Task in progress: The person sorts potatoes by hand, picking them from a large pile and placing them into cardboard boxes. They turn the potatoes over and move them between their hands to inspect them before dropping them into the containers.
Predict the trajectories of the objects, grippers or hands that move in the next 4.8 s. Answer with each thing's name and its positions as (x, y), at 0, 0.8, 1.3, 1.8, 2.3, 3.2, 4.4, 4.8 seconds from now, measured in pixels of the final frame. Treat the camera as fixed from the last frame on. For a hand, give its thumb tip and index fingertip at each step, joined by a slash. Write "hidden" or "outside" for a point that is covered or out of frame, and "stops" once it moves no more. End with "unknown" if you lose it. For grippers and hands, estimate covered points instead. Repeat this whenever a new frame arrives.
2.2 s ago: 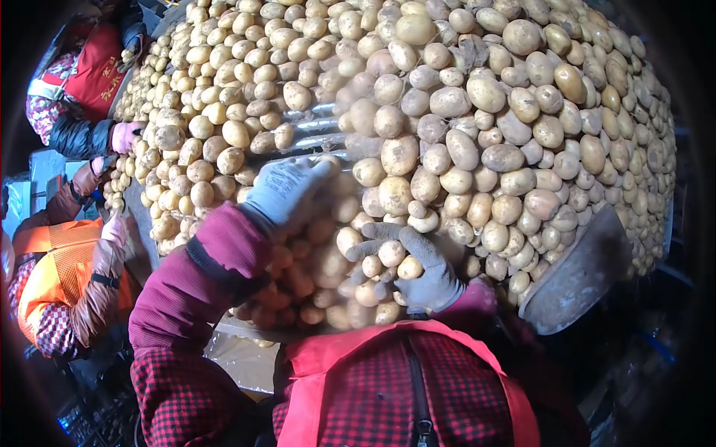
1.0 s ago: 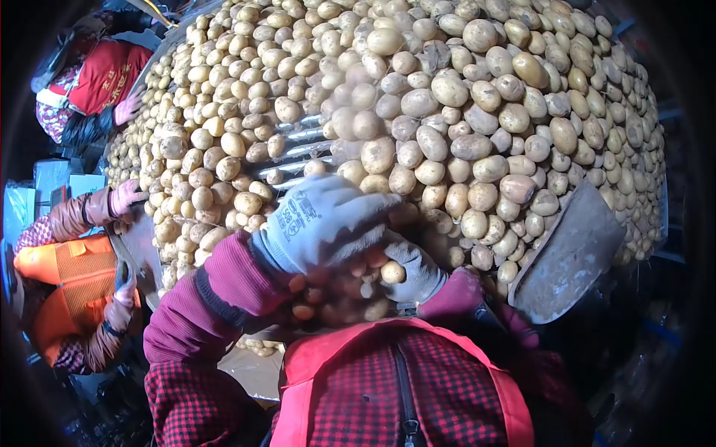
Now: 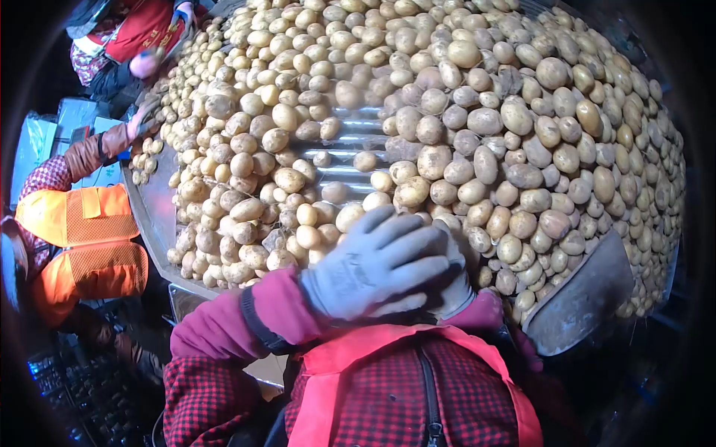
handful of small potatoes: (411, 274) (408, 262) (412, 260) (412, 259) (414, 257) hidden (455, 254) (468, 271)
left hand: (421, 293)/(443, 259) (296, 173)/(301, 154) (300, 181)/(308, 176) (336, 180)/(348, 164) (341, 175)/(347, 158) (428, 297)/(452, 260) (391, 313)/(402, 298) (291, 222)/(291, 205)
right hand: (428, 241)/(414, 236) (436, 224)/(397, 233) (433, 228)/(407, 235) (437, 223)/(398, 228) (416, 256)/(412, 233) (413, 251)/(404, 242) (488, 223)/(449, 207) (495, 245)/(467, 241)

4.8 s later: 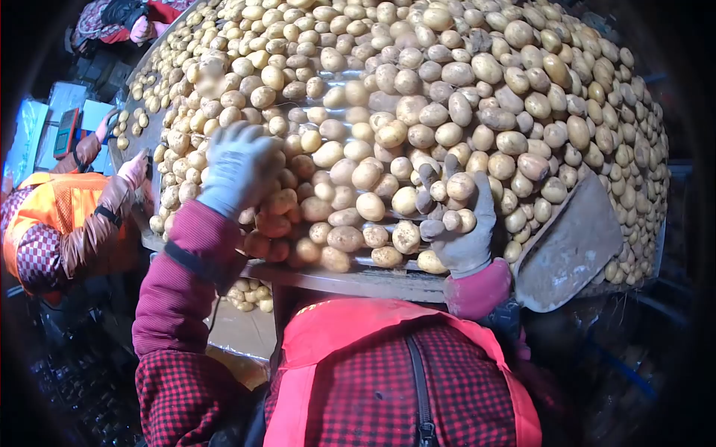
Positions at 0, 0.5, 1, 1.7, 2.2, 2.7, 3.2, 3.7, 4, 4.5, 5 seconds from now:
handful of small potatoes: (451, 202) (468, 225) (471, 221) (474, 219) (476, 219) (465, 220) (423, 185) (301, 232) (247, 308) (203, 363) (202, 345)
left hand: (275, 164)/(276, 147) (412, 166)/(417, 135) (361, 179)/(373, 141) (320, 168)/(333, 150) (416, 194)/(415, 181) (414, 205)/(424, 185) (396, 178)/(373, 129) (332, 269)/(302, 229) (256, 328)/(227, 304) (204, 365)/(189, 363) (206, 370)/(193, 375)
right hand: (475, 176)/(447, 171) (503, 193)/(471, 178) (501, 196)/(471, 180) (505, 195)/(475, 177) (506, 195)/(477, 178) (494, 189)/(458, 176) (453, 151)/(409, 154) (324, 205)/(287, 221) (247, 280)/(235, 287) (194, 353)/(199, 356) (184, 340)/(193, 342)

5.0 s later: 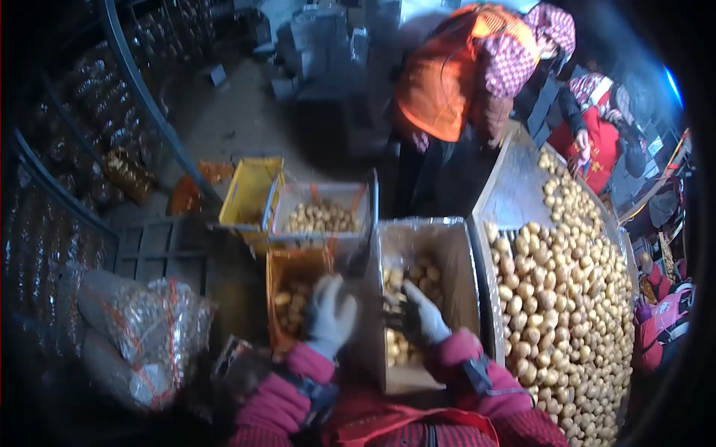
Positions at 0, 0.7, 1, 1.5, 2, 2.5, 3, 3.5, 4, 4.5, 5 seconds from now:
left hand: (350, 300)/(339, 280) (521, 353)/(529, 329) (541, 378)/(556, 359) (537, 375)/(551, 358) (521, 375)/(542, 354) (538, 339)/(547, 316) (529, 321)/(539, 300) (527, 321)/(538, 300) (527, 320)/(537, 300) (528, 321)/(537, 299) (532, 338)/(544, 301)
right hand: (404, 282)/(385, 282) (540, 357)/(530, 352) (567, 408)/(563, 392) (577, 417)/(580, 406) (549, 382)/(573, 371) (577, 333)/(597, 330) (592, 298)/(609, 300) (594, 287)/(611, 289) (601, 269)/(612, 266) (572, 340)/(593, 323) (550, 354)/(579, 329)

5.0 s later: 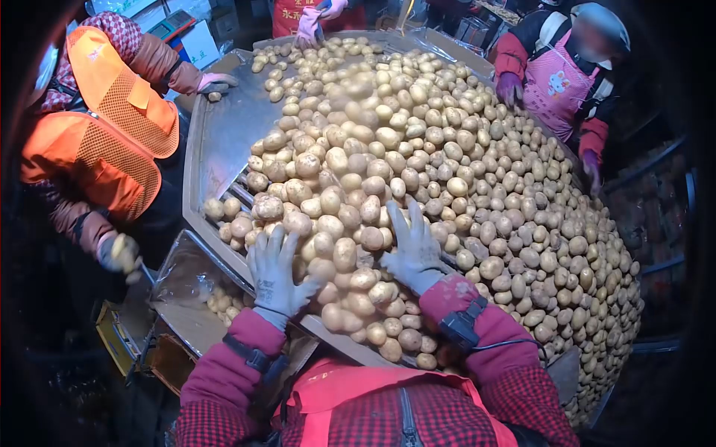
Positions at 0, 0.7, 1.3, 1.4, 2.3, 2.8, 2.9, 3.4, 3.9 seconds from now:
left hand: (322, 273)/(293, 229) (326, 220)/(302, 177) (341, 184)/(338, 148) (340, 183)/(339, 148) (380, 328)/(391, 306) (362, 197)/(368, 172) (360, 141)/(364, 123) (301, 71)/(303, 57) (325, 92)/(325, 78)
right hand: (381, 254)/(391, 200) (361, 203)/(370, 154) (350, 145)/(376, 114) (350, 149)/(374, 117) (390, 322)/(403, 277) (387, 272)/(402, 238) (388, 271)/(400, 239) (388, 264)/(399, 236) (388, 260)/(400, 234)

